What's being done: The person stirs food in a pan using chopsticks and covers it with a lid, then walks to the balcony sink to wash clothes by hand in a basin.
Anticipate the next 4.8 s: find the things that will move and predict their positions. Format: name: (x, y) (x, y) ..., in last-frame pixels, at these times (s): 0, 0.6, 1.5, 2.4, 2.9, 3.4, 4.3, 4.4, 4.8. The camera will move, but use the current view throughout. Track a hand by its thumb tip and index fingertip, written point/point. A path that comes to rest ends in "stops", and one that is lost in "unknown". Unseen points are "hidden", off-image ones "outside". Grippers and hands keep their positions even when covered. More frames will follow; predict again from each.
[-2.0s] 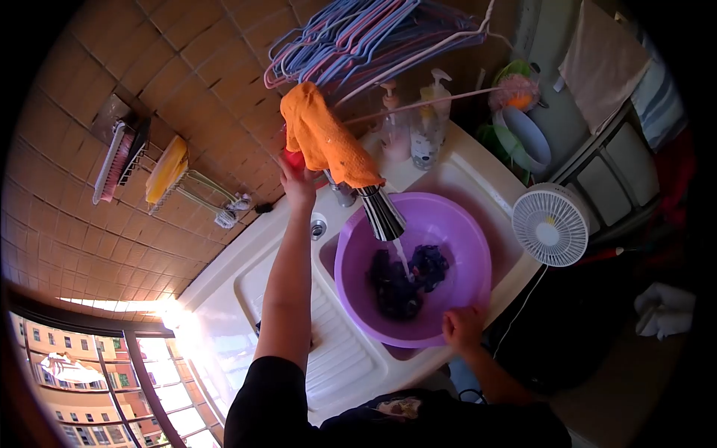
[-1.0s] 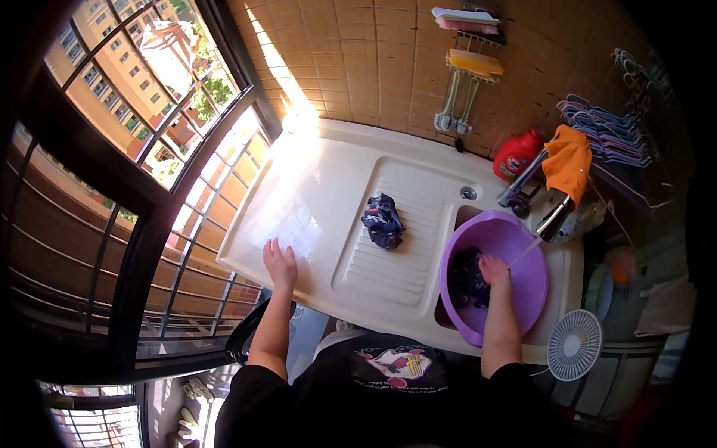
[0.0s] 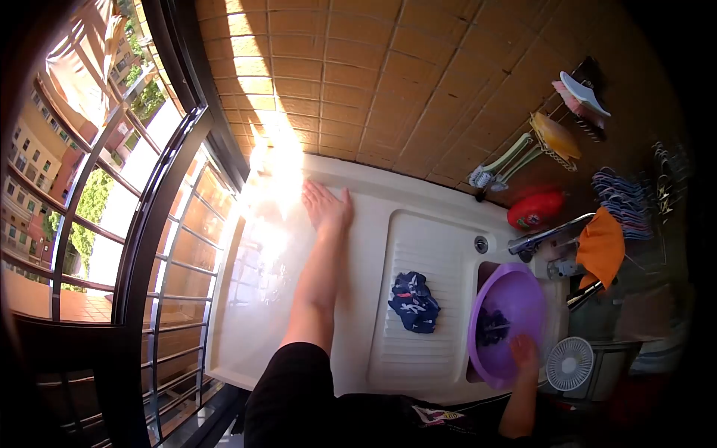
dark navy patterned garment: (492, 327) (492, 327) (492, 327) (478, 339) (486, 339) (526, 333) (489, 321) (479, 326) (489, 324)
left hand: (343, 189)/(314, 182) (530, 282)/(522, 273) (535, 290)/(539, 292) (492, 325)/(490, 330) (496, 336)/(494, 340) (511, 335)/(503, 326) (481, 320)/(489, 303) (473, 320)/(481, 304) (476, 317)/(481, 306)
right hand: (529, 336)/(523, 336) (534, 311)/(530, 303) (534, 288)/(519, 283) (474, 309)/(476, 298) (482, 320)/(483, 310) (561, 334)/(566, 329) (479, 320)/(482, 305) (481, 315)/(482, 303) (506, 307)/(509, 296)

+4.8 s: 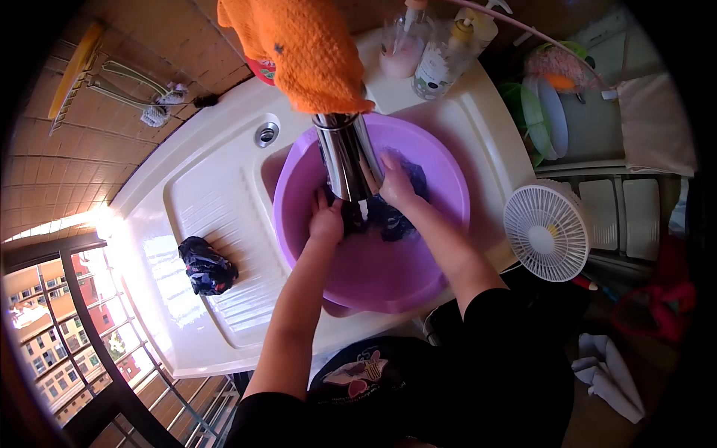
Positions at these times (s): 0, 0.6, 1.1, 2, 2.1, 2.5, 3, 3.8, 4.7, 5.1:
dark navy patterned garment: (375, 211) (364, 235) (333, 307) outside (312, 405) (362, 211) (356, 214) (347, 223) (354, 201) (348, 250)
left hand: (334, 217)/(339, 197) (341, 244)/(344, 238) (258, 210)/(277, 187) unknown
right hand: (376, 180)/(373, 163) (386, 246)/(384, 239) (439, 271)/(430, 255) (422, 272)/(423, 246) (408, 240)/(407, 216) (374, 201)/(389, 176) (356, 212)/(349, 186) (339, 199)/(347, 198) (361, 212)/(361, 191) (395, 204)/(398, 189)

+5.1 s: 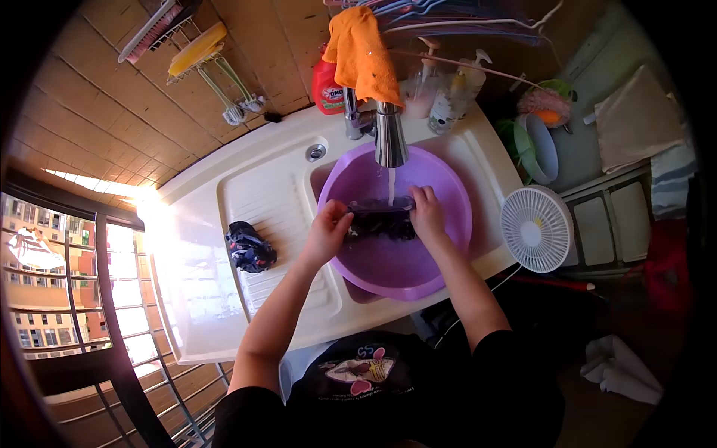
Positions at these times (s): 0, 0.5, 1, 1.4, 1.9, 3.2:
dark navy patterned garment: (380, 220) (365, 234) (363, 235) (374, 227) (366, 245) (389, 234)
left hand: (347, 209)/(343, 211) (311, 228)/(310, 199) (352, 224)/(347, 190) (325, 220)/(327, 186) (300, 208)/(294, 185) (374, 233)/(367, 211)
right hand: (413, 202)/(415, 190) (410, 228)/(409, 212) (385, 229)/(391, 208) (398, 221)/(403, 203) (425, 264)/(411, 258) (403, 227)/(405, 203)

